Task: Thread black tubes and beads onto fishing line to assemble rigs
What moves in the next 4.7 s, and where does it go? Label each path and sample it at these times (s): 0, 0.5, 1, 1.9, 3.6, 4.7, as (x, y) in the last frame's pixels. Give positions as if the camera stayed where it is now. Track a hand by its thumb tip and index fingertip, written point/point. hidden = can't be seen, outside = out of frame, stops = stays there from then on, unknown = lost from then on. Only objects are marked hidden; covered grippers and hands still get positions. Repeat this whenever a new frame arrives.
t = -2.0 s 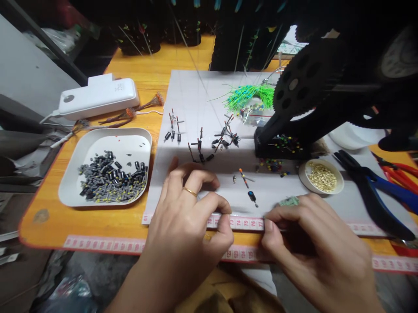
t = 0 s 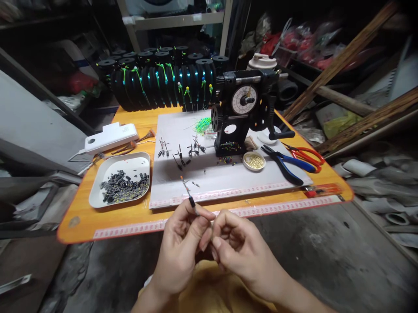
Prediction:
fishing line rig with black tube and beads: (192, 202) (193, 201) (180, 187) (187, 192) (182, 201) hidden
red-handled cutters: (305, 156) (305, 156) (305, 156) (323, 166) (303, 153) (289, 157)
left hand: (210, 213)/(208, 221) (208, 208)/(207, 216) (199, 191)/(197, 196) (202, 195)/(206, 202) (193, 207)/(203, 215) (201, 243)/(205, 259)
right hand: (203, 241)/(216, 244) (204, 253)/(217, 248) (215, 244)/(207, 257) (315, 175)/(321, 148) (306, 148)/(308, 154) (175, 183)/(181, 198)

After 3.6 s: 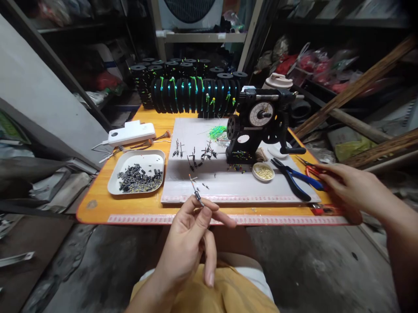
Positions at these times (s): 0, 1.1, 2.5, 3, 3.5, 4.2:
fishing line rig with black tube and beads: hidden (201, 179) (168, 199) hidden hidden (181, 191)
small dark rubber sleeve: hidden hidden hidden hidden (126, 164) (166, 225)
left hand: (207, 203)/(216, 211) (211, 237)/(211, 255) unknown
right hand: (316, 166)/(318, 172) (197, 178)/(198, 192) (156, 255)/(146, 262) unknown

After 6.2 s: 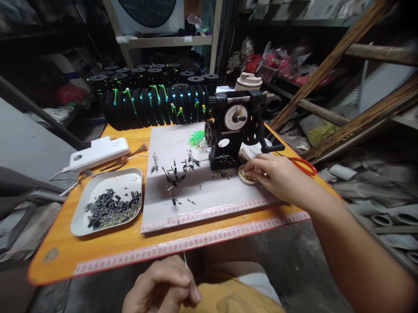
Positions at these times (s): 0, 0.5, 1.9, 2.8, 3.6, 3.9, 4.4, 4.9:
fishing line rig with black tube and beads: hidden hidden (176, 208) (177, 207) (182, 214) (181, 216) (178, 220) (173, 217)
small brass ring: hidden (248, 187) (219, 273) hidden hidden hidden hidden (195, 258)
right hand: (250, 170)/(246, 176) (251, 187)/(253, 182) (216, 274)/(221, 280) (230, 284)/(226, 307) (208, 256)/(218, 252) (205, 254)/(218, 250) (201, 276)/(222, 251) (207, 243)/(204, 246)

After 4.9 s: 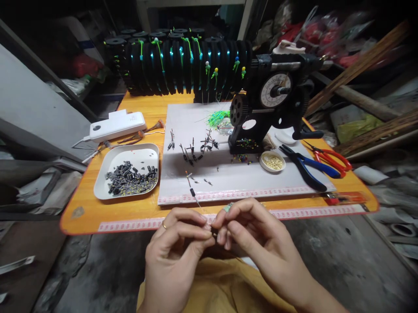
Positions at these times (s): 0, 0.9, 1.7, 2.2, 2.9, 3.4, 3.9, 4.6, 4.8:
fishing line rig with black tube and beads: (193, 192) (215, 192) (192, 199) (184, 199) (189, 189) (187, 188) (185, 187) (191, 185) (190, 185)
small brass ring: (215, 233) hidden hidden (218, 218) (217, 208) hidden hidden (203, 205) (203, 205)
left hand: (209, 232)/(212, 243) (219, 225)/(224, 207) (204, 218)/(216, 227) (196, 221)/(205, 229) (211, 209)/(219, 212) (208, 212)/(209, 219) (208, 215)/(207, 224) (199, 207)/(199, 214) (203, 205)/(200, 213)
right hand: (229, 222)/(225, 223) (251, 226)/(246, 231) (235, 217)/(248, 216) (238, 220)/(232, 238) (228, 217)/(222, 226) (225, 211)/(217, 202) unknown

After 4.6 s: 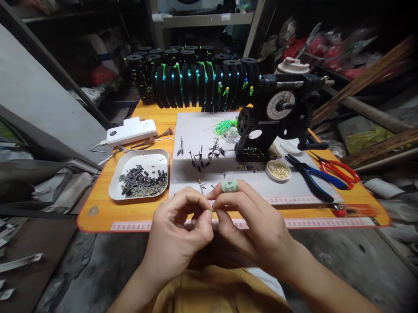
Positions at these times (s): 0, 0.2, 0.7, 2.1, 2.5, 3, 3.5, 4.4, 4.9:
fishing line rig with black tube and beads: (202, 190) (201, 189) (195, 197) (200, 200) (199, 200) (201, 199) (202, 196) (213, 180) (220, 184)
small brass ring: (213, 209) (213, 209) (215, 212) (217, 222) (216, 223) (216, 225) (220, 218) hidden hidden
left hand: (209, 211)/(210, 217) (213, 209)/(210, 216) (208, 214)/(210, 219) (210, 221)/(214, 226) (212, 222)/(215, 227) (215, 224)/(214, 228) (218, 218)/(219, 219) (210, 198)/(215, 202) (215, 198)/(220, 200)
right hand: (222, 210)/(214, 214) (221, 213)/(213, 211) (225, 213)/(223, 215) (224, 223)/(216, 230) (220, 223)/(216, 232) (224, 225)/(216, 216) (230, 218)/(222, 218) (235, 198)/(233, 200) (240, 199)/(238, 200)

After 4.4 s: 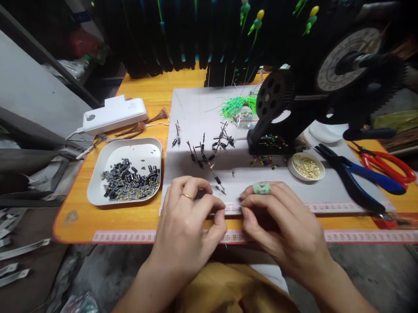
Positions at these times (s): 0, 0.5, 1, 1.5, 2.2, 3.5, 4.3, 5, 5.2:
fishing line rig with black tube and beads: (218, 181) (227, 185) (239, 186) (245, 186) (245, 185) (247, 185) (249, 186) (218, 206) (203, 225)
left hand: (213, 205)/(221, 210) (219, 204)/(227, 207) (218, 202)/(226, 207) (215, 203)/(225, 206) (217, 201)/(224, 206) (215, 199)/(220, 205) (214, 202)/(220, 207) (209, 253)/(212, 258) (211, 253)/(226, 251)
right hand: (248, 206)/(245, 212) (253, 206)/(251, 210) (264, 206)/(262, 210) (268, 206)/(267, 209) (265, 207)/(265, 209) (266, 207)/(266, 210) (266, 208)/(266, 210) (252, 255)/(248, 258) (250, 297)/(241, 292)

